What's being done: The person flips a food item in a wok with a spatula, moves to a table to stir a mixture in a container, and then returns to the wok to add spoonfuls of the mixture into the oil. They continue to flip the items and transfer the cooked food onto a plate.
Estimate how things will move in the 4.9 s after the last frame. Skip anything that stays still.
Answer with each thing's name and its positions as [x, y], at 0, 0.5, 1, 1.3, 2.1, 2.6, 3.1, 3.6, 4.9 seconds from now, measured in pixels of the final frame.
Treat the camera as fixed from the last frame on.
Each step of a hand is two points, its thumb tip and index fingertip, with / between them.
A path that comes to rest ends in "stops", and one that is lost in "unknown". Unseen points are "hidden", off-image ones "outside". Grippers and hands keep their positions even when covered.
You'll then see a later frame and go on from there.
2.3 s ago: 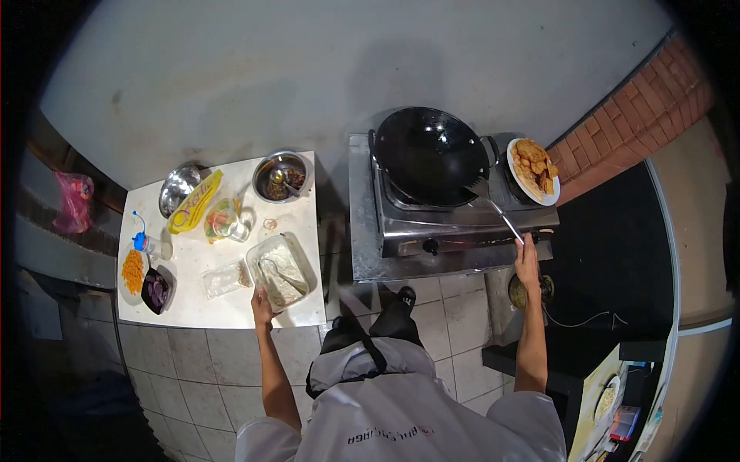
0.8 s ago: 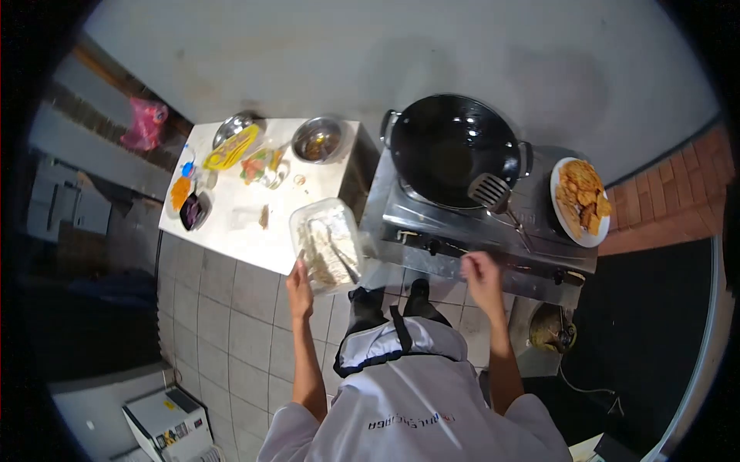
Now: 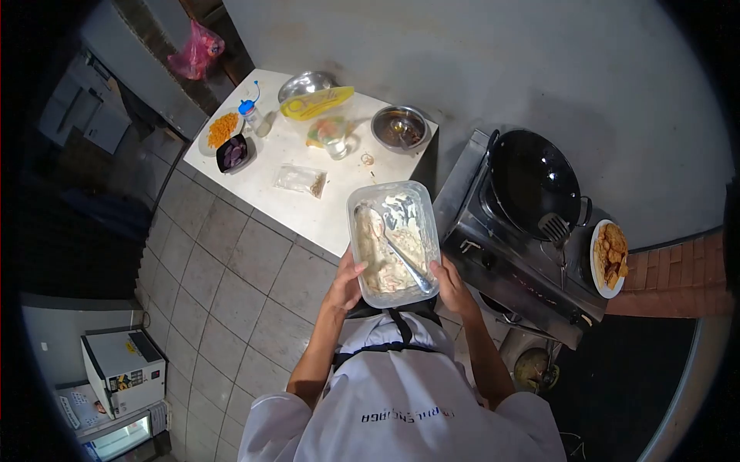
clear plastic batter container: [394, 244] [366, 228] [363, 221] [368, 221] [363, 214] [361, 212] [357, 213] [355, 219] [367, 211]
metal spoon: [394, 249] [366, 229] [374, 213] [377, 202] [392, 246] [402, 247] [400, 250] [397, 260] [384, 267]
left hand: [363, 266]/[368, 238] [340, 258]/[340, 220] [335, 248]/[335, 209] [338, 246]/[341, 205] [329, 248]/[330, 194] [328, 251]/[323, 192] [329, 254]/[320, 197] [325, 260]/[318, 202] [340, 254]/[327, 197]
right hand: [432, 262]/[422, 247] [381, 262]/[390, 259] [412, 244]/[405, 231] [420, 245]/[404, 214] [438, 291]/[419, 260] [437, 296]/[428, 267] [427, 299]/[420, 274] [417, 289]/[421, 278] [415, 307]/[409, 280]

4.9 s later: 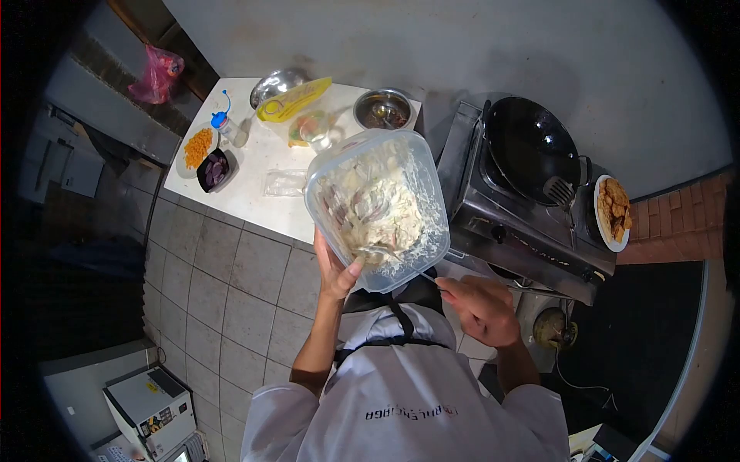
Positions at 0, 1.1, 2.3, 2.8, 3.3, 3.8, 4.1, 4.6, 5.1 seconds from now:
clear plastic batter container: [378, 209] [367, 213] [361, 208] [370, 190] [380, 199] [385, 204] [381, 201] [376, 200] [376, 199]
metal spoon: [407, 266] [421, 244] [395, 269] [403, 267] [407, 244] [436, 233] [433, 256] [403, 248] [412, 265]
left hand: [361, 263]/[329, 201] [349, 272]/[317, 209] [354, 276]/[307, 215] [372, 245]/[319, 195] [383, 250]/[332, 197] [372, 257]/[340, 205] [360, 260]/[334, 204] [354, 266]/[324, 198] [361, 265]/[319, 199]
right hand: [448, 302]/[442, 278] [460, 290]/[464, 272] [434, 309]/[427, 295] [428, 288]/[416, 284] [444, 249]/[425, 253] [477, 237]/[455, 241] [473, 269]/[456, 262] [443, 300]/[445, 266] [446, 310]/[441, 280]

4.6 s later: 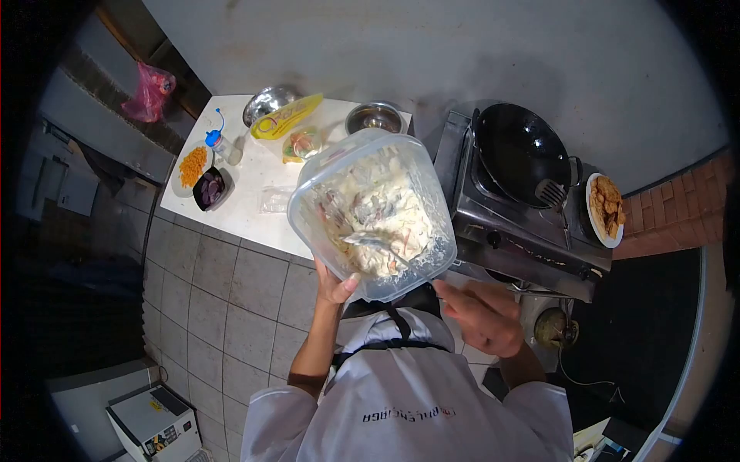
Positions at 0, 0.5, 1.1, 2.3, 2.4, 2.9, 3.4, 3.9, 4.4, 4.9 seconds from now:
clear plastic batter container: [373, 214] [373, 213] [387, 210] [436, 212] [451, 206] [495, 167] [449, 154] [438, 165] [425, 175] [433, 172]
metal spoon: [402, 259] [412, 274] [417, 273] [498, 243] [519, 236] [573, 186] [561, 145] [553, 145] [557, 147] [559, 152]
left hand: [355, 279]/[322, 214] [362, 278]/[317, 215] [389, 261]/[337, 207] [414, 250]/[396, 209] [432, 243]/[411, 202] [485, 192]/[459, 163] [442, 179]/[418, 160] unknown
right hand: [444, 306]/[444, 273] [447, 316]/[441, 287] [450, 281]/[430, 280] [541, 246]/[517, 248] [557, 239]/[534, 241] [602, 189]/[584, 191] [582, 148]/[572, 149] [563, 144]/[557, 146] [566, 151]/[562, 151] [568, 155]/[564, 157]

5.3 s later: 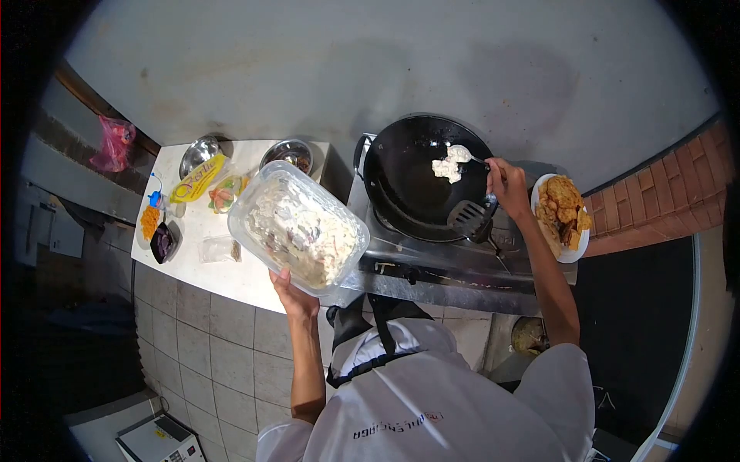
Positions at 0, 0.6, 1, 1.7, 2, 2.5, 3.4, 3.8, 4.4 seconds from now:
clear plastic batter container: [298, 226] [297, 228] [298, 228] [300, 228] [298, 230] [312, 228] [240, 277] [240, 271] [225, 264]
metal spoon: [476, 159] [476, 165] [477, 166] [476, 150] [472, 159] [476, 160] [257, 297] [259, 292] [229, 276]
right hand: [491, 162]/[485, 166] [496, 158]/[488, 167] [499, 158]/[491, 167] [492, 145]/[491, 153] [479, 154]/[481, 159] [518, 168]/[501, 167] [276, 300]/[274, 297] [274, 298]/[275, 295] [250, 306]/[240, 292]

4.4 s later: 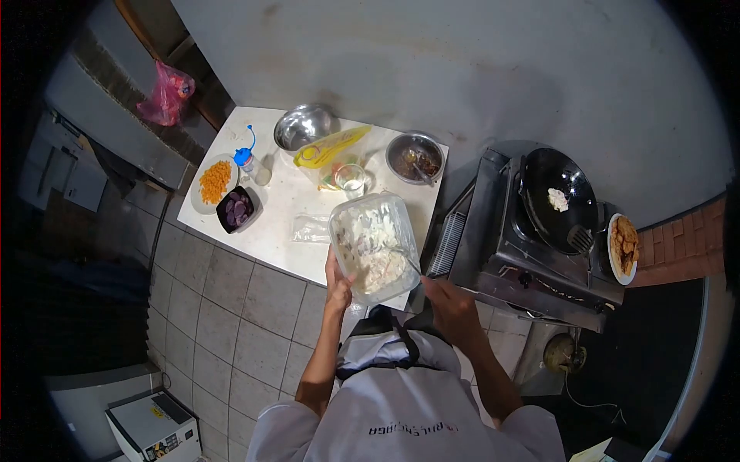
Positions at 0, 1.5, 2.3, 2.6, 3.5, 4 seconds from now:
clear plastic batter container: [375, 247] [376, 264] [379, 290] [377, 293] [387, 296] [400, 301]
metal spoon: [408, 261] [446, 318] [431, 333] [435, 340] [426, 335] [417, 350]
left hand: [351, 272]/[343, 239] [360, 319]/[322, 259] [356, 343]/[332, 276] [352, 342]/[338, 279] [354, 343]/[342, 278] [371, 348]/[361, 270]
right hand: [430, 296]/[426, 280] [461, 349]/[465, 336] [460, 367]/[456, 353] [466, 370]/[462, 357] [466, 352]/[457, 338] [455, 381]/[439, 367]

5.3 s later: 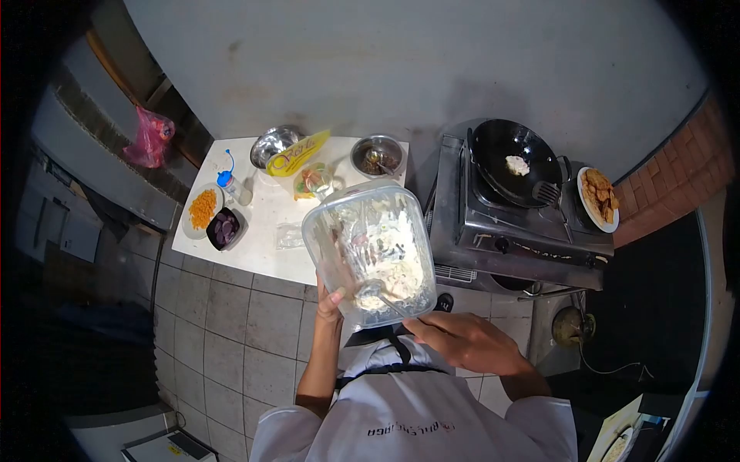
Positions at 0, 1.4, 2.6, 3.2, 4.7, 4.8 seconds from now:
clear plastic batter container: [370, 253] [365, 251] [366, 251] [370, 242] [419, 215] [419, 215]
metal spoon: [388, 305] [403, 284] [386, 269] [388, 265] [415, 236] [415, 236]
slotted metal spatula: [557, 204] [557, 204] [557, 204] [557, 204] [582, 193] [587, 177]
left hand: [339, 294]/[332, 244] [359, 293]/[323, 242] [348, 274]/[339, 245] [347, 248]/[347, 241] [468, 141]/[459, 135] [465, 138]/[456, 134]
right hand: [427, 341]/[409, 319] [422, 310]/[423, 297] [416, 280]/[408, 278] [380, 289]/[389, 278] [587, 231]/[590, 220] [593, 213]/[596, 205]

